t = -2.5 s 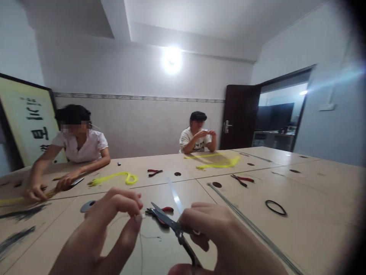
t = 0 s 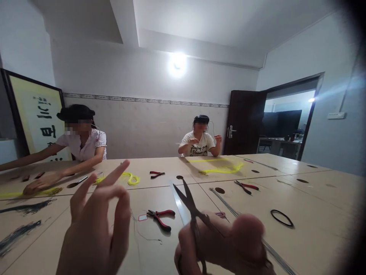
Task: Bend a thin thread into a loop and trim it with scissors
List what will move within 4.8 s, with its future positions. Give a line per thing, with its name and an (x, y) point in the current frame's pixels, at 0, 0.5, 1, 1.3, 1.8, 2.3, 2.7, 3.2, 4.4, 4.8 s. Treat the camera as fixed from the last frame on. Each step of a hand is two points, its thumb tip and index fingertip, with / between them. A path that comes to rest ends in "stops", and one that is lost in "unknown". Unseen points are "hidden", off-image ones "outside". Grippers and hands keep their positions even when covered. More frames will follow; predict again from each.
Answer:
metal scissors: (193, 213) (247, 180) (188, 226) (184, 228) (183, 222) (178, 246) (183, 230) (180, 235) (182, 238) (182, 237)
thin dark thread with small hook: (134, 225) (148, 235) (150, 228) (151, 231) (150, 228) (148, 226) (145, 236) (150, 239) (152, 240) (153, 241)
left hand: (130, 199)/(133, 198) (138, 212)/(147, 216) (143, 201)/(149, 209) (148, 199)/(152, 215) (146, 198)/(147, 211) (141, 197)/(143, 215) (143, 201)/(148, 216) (151, 206)/(154, 218) (149, 210)/(154, 220) (153, 209)/(156, 220)
right hand: (250, 211)/outside (264, 161)/(251, 181) (164, 258)/(178, 243) outside/(178, 246) (165, 263)/(185, 250) outside/(156, 238) (159, 272)/(183, 252) outside/(190, 262) (163, 271)/(196, 264) outside/(198, 266)

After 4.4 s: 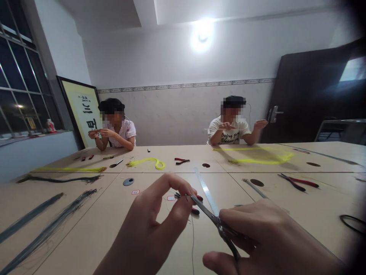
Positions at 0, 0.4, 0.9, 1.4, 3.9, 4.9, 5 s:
metal scissors: (220, 224) (220, 224) (217, 223) (217, 187) hidden (245, 227) (257, 222)
thin dark thread with small hook: (192, 222) (193, 222) (190, 217) hidden hidden (179, 208) (180, 209)
left hand: (186, 192)/(192, 203) (190, 191)/(193, 203) (185, 191)/(180, 201) (184, 206)/(191, 227) (178, 191)/(187, 197) (171, 187)/(171, 186) (172, 186)/(173, 188)
right hand: (200, 249)/(239, 253) (202, 257)/(242, 257) (194, 268)/(248, 253) (206, 195)/(224, 206) unknown

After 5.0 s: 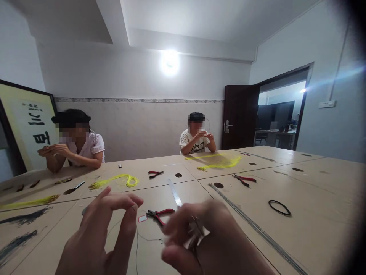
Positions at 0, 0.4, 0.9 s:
metal scissors: (194, 228) (218, 172) (228, 183)
right hand: (170, 253)/(178, 241) (224, 154)/(222, 178) (248, 160)/(239, 210)

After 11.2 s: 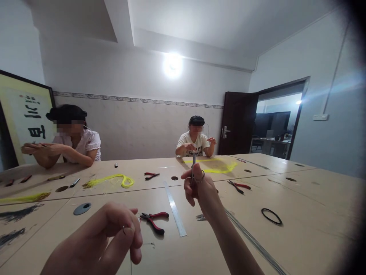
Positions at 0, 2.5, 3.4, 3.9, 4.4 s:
metal scissors: (194, 170) (163, 254) (176, 223) (173, 242) (179, 238)
right hand: (192, 160)/(182, 179) outside/(182, 270) (165, 228)/(174, 235) (178, 271)/(182, 272) outside/(174, 256)

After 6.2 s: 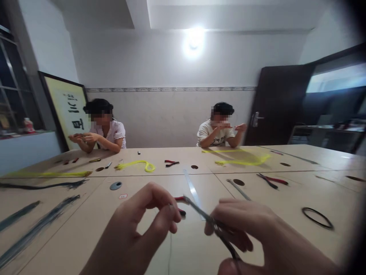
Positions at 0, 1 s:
metal scissors: (212, 222) (228, 171)
right hand: (202, 249)/(211, 235) (213, 170)/(217, 194)

